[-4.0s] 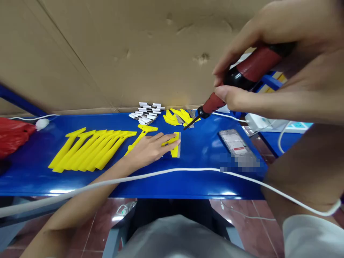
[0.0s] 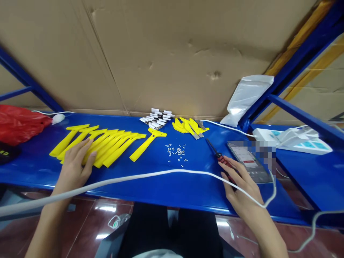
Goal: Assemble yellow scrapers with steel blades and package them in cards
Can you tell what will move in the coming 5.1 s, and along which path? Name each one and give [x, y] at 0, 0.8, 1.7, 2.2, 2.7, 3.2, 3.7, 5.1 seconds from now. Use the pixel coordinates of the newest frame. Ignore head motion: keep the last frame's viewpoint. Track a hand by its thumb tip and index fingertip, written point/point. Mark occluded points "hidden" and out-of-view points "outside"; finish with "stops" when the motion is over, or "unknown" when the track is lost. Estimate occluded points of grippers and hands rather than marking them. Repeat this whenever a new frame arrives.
yellow scraper handle: [146, 145] [146, 145] [146, 145] [146, 145] [146, 137] [146, 134] [156, 142] [153, 151]
left hand: [95, 154]/[97, 140] [91, 152]/[96, 144] [90, 152]/[93, 145] [154, 147]/[152, 137] [155, 139]/[152, 133] [151, 132]/[153, 128] [156, 128]/[161, 126] [165, 135]/[162, 139]
right hand: [223, 173]/[217, 162] [231, 175]/[232, 173] [225, 171]/[233, 163] [223, 173]/[230, 165] [225, 173]/[230, 166] [226, 173]/[231, 166] [227, 174]/[231, 167] [202, 117]/[205, 119]

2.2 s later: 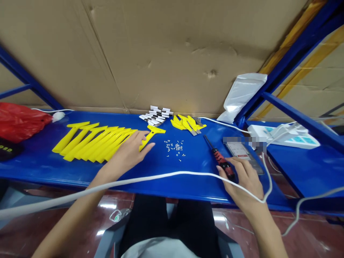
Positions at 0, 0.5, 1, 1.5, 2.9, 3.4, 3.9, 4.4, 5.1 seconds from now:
yellow scraper handle: [146, 140] [146, 134] [145, 130] [156, 138] [153, 147] [152, 147] [152, 148] [152, 155] [151, 156]
steel scraper blade: hidden hidden hidden hidden [200, 110] [200, 103] [184, 113] [168, 135] [168, 137]
left hand: [153, 143]/[151, 133] [154, 135]/[151, 129] [150, 129]/[153, 124] [155, 124]/[160, 122] [164, 131]/[161, 135] [163, 131]/[161, 136] [166, 133]/[163, 138] [169, 138]/[167, 143] [168, 137]/[166, 144]
right hand: [219, 166]/[225, 159] [220, 166]/[225, 160] [221, 166]/[225, 160] [222, 167]/[226, 160] [200, 114]/[203, 116] [194, 107]/[200, 110] [183, 119]/[187, 120] [173, 140]/[174, 140] [171, 143]/[177, 145]

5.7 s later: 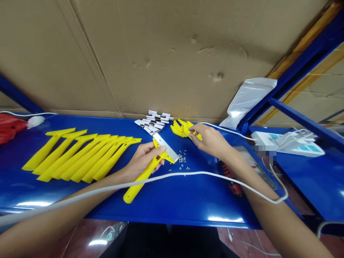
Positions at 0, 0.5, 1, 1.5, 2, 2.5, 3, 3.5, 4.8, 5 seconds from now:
steel scraper blade: [166, 146] [165, 147] [166, 147] [168, 147] [168, 148] [168, 148] [171, 153] hidden hidden hidden
yellow plastic clamp plate: [198, 136] [199, 135] [198, 124] [211, 111] [203, 116] [177, 131] [165, 143] [166, 148] stops
left hand: [168, 147]/[165, 153] [167, 146]/[165, 154] [167, 147]/[166, 154] [169, 148]/[167, 154] [169, 149]/[168, 155] [168, 149]/[168, 154] [169, 149]/[167, 152] [172, 152]/[169, 153] stops
right hand: [191, 135]/[188, 133] [195, 137]/[193, 136] [196, 125]/[198, 122] [210, 113]/[217, 105] [204, 115]/[213, 117] [182, 132]/[191, 135] [171, 145]/[180, 150] [167, 153]/[175, 151] [169, 150]/[173, 152] [169, 151]/[173, 152]

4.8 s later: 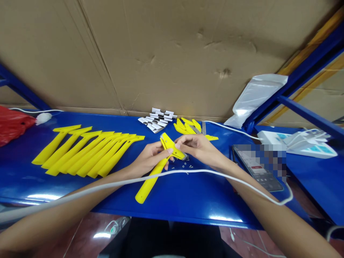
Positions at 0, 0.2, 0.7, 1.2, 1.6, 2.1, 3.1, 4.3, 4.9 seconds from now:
yellow scraper handle: [156, 171] [157, 170] [156, 171] [156, 172] [155, 169] [155, 168] [155, 164] [152, 155] [155, 162]
steel scraper blade: hidden hidden [174, 144] [174, 143] [174, 143] [175, 142] [176, 142] [169, 131] [175, 140]
yellow plastic clamp plate: [173, 146] [172, 146] [172, 147] [172, 147] [172, 146] [172, 146] [173, 145] [164, 135] [171, 144]
left hand: [176, 150]/[175, 149] [175, 149]/[175, 150] [174, 150]/[174, 151] [176, 154]/[174, 150] [174, 152]/[174, 150] [174, 152]/[174, 149] [173, 149]/[173, 153] [167, 138]/[166, 139] [173, 146]/[172, 147]
right hand: [173, 148]/[176, 150] [173, 149]/[176, 150] [173, 147]/[176, 149] [173, 147]/[177, 148] [174, 147]/[177, 148] [175, 149]/[178, 148] [175, 147]/[181, 148] [184, 147]/[189, 148] [191, 169]/[194, 164]

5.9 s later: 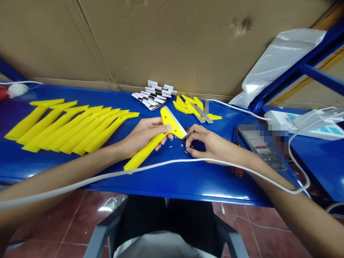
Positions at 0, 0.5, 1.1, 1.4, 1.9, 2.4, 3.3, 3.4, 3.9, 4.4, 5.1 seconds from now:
red and black electric screwdriver: [237, 158] [237, 158] [237, 158] [237, 158] [237, 158] [237, 158] [237, 158] [237, 158] [237, 158] [237, 158] [243, 154]
yellow scraper handle: [150, 145] [156, 149] [158, 153] [158, 153] [155, 148] [154, 146] [158, 150] [158, 155] [157, 160] [159, 154] [152, 143]
steel scraper blade: [176, 120] [180, 124] [181, 125] [181, 125] [178, 120] [177, 118] [185, 133] [188, 137] [191, 146] [187, 133] [178, 117]
yellow plastic clamp plate: [172, 123] [177, 127] [177, 129] [178, 130] [174, 124] [173, 121] [180, 135] [182, 139] [185, 146] [182, 136] [173, 120]
small metal nut: [187, 148] [186, 136] [183, 139] [184, 139] [179, 131] [178, 129] [182, 142] [184, 147] [187, 154] [185, 144] [177, 128]
small metal nut: hidden hidden hidden hidden hidden [182, 145] [191, 127] [187, 131] [181, 136] [177, 127] [165, 112]
left hand: [174, 126]/[172, 133] [182, 133]/[179, 138] [183, 136]/[181, 143] [184, 136]/[180, 143] [178, 128]/[174, 135] [178, 126]/[175, 131] [182, 138]/[179, 144] [186, 142]/[181, 150] [189, 148]/[182, 155] [186, 139]/[182, 146] [176, 124]/[173, 131]
right hand: [188, 150]/[187, 150] [188, 137]/[188, 139] [183, 140]/[185, 141] [184, 140]/[185, 143] [190, 132]/[192, 135] [184, 147]/[181, 145] [193, 128]/[192, 129] [190, 132]/[188, 132] [186, 139]/[183, 140] [195, 132]/[190, 124] [222, 147]/[233, 133]

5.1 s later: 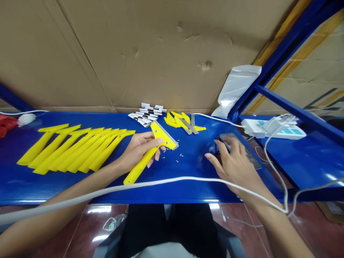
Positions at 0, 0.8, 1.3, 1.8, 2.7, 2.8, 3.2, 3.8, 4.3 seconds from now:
red and black electric screwdriver: [221, 159] [210, 160] [202, 160] [201, 161] [200, 154] stops
yellow scraper handle: [148, 156] [156, 158] [164, 154] [167, 148] [147, 142] [147, 140] [142, 143] [148, 145] [150, 146]
steel scraper blade: [167, 133] [178, 143] [191, 145] [189, 143] [160, 110] [160, 110] [161, 113] [165, 121] [166, 123]
yellow plastic clamp plate: [163, 136] [174, 145] [185, 145] [184, 142] [159, 116] hidden hidden hidden hidden
small metal nut: [167, 142] [176, 152] [186, 152] hidden hidden hidden hidden hidden hidden
small metal nut: [156, 130] [170, 138] [182, 136] hidden hidden hidden hidden hidden hidden
left hand: [165, 139]/[164, 144] [174, 147]/[170, 148] [184, 148]/[175, 131] [167, 154]/[188, 146] [157, 128]/[153, 123] [156, 126]/[150, 122] [152, 125]/[150, 114] [158, 131]/[159, 124] [161, 132]/[161, 127]
right hand: [207, 154]/[216, 142] [188, 155]/[187, 139] [194, 152]/[182, 147] [193, 148]/[181, 139] [225, 147]/[237, 143] [225, 147]/[237, 142] unknown

